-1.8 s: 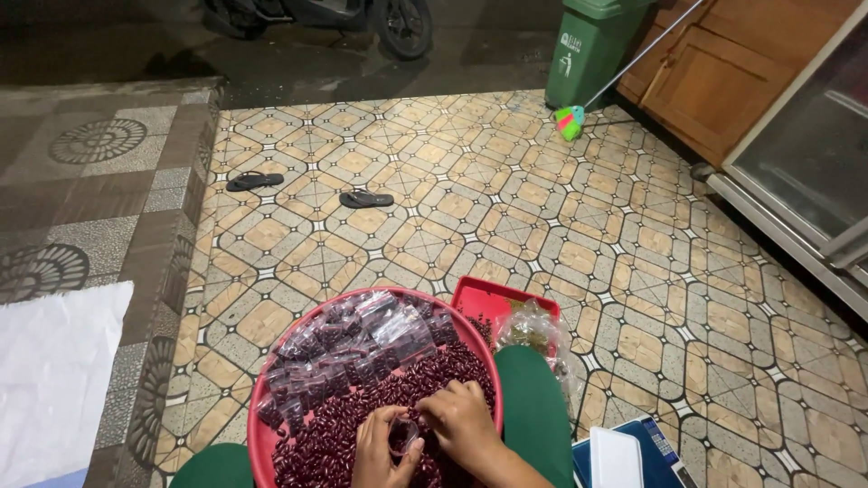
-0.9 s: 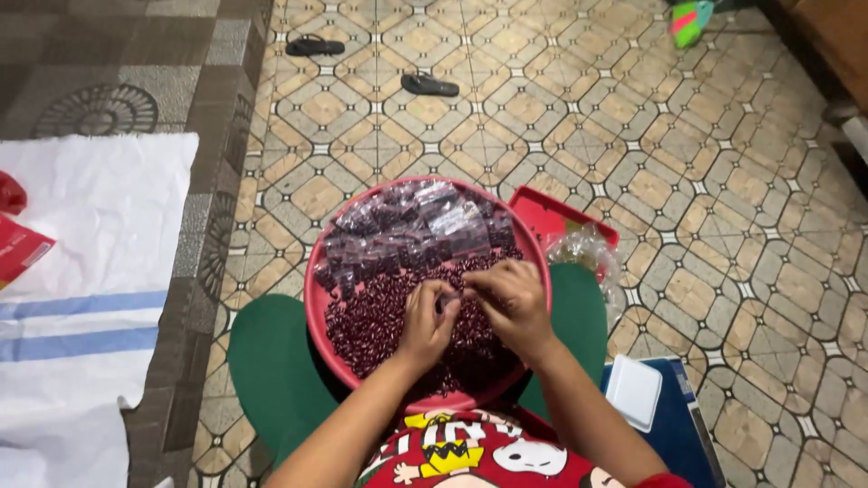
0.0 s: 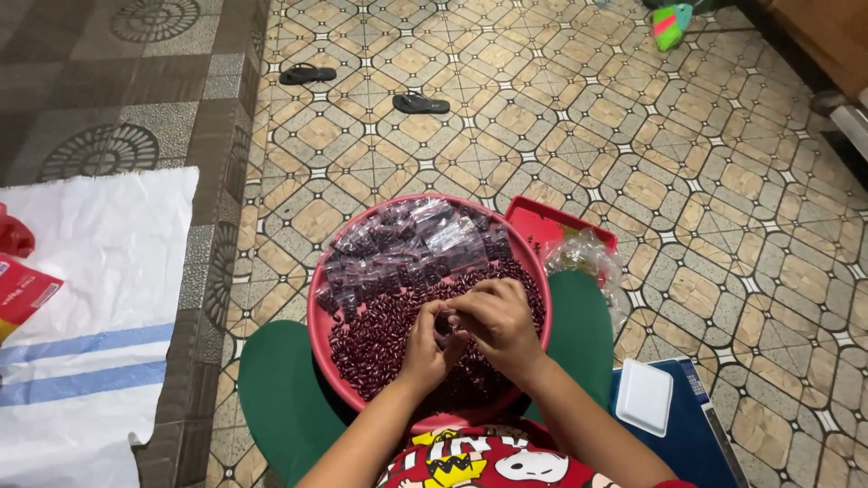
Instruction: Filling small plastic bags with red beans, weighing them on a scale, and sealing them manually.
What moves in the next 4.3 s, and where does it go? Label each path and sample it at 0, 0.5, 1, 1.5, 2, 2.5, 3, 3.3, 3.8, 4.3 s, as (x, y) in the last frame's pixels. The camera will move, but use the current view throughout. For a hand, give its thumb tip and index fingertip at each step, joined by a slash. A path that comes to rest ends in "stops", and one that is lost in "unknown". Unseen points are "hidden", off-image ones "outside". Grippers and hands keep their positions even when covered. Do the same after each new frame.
right hand: (453, 316)/(449, 306) (448, 315)/(448, 306) (454, 326)/(449, 307) (455, 314)/(451, 314) (502, 324)/(505, 326) (487, 324)/(482, 323) (457, 324)/(458, 316) (455, 313)/(456, 304) (452, 316)/(453, 306) (485, 326)/(479, 312)

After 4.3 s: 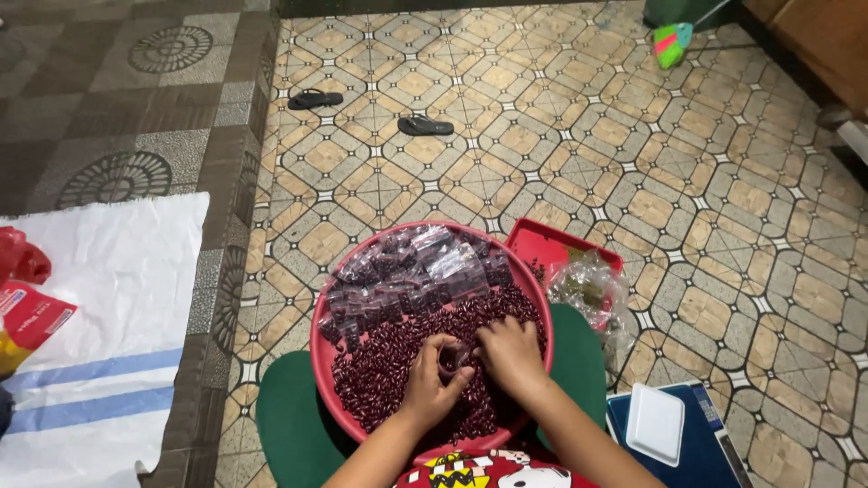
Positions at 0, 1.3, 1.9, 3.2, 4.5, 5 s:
right hand: (486, 356)/(481, 341) (453, 357)/(451, 347) (443, 357)/(443, 353) (443, 356)/(441, 343) (446, 360)/(446, 351) (450, 356)/(442, 340)

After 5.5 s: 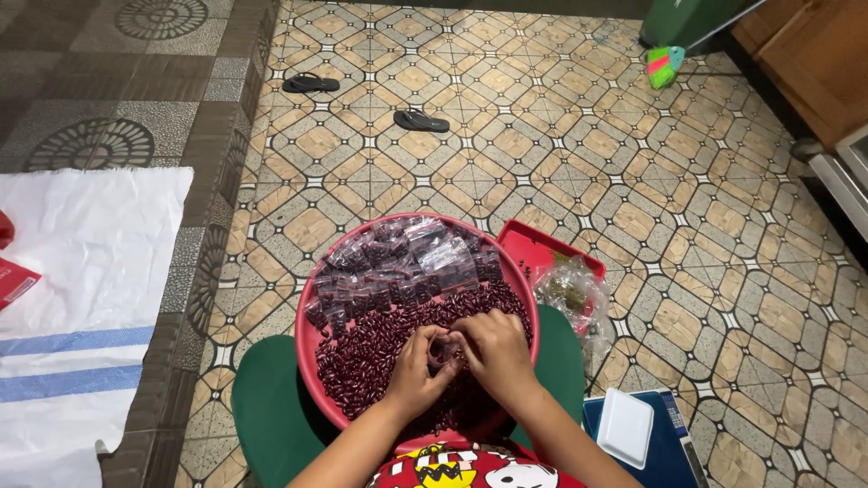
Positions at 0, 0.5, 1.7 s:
right hand: (453, 340)/(454, 330) (473, 367)/(471, 353) (469, 340)/(461, 327)

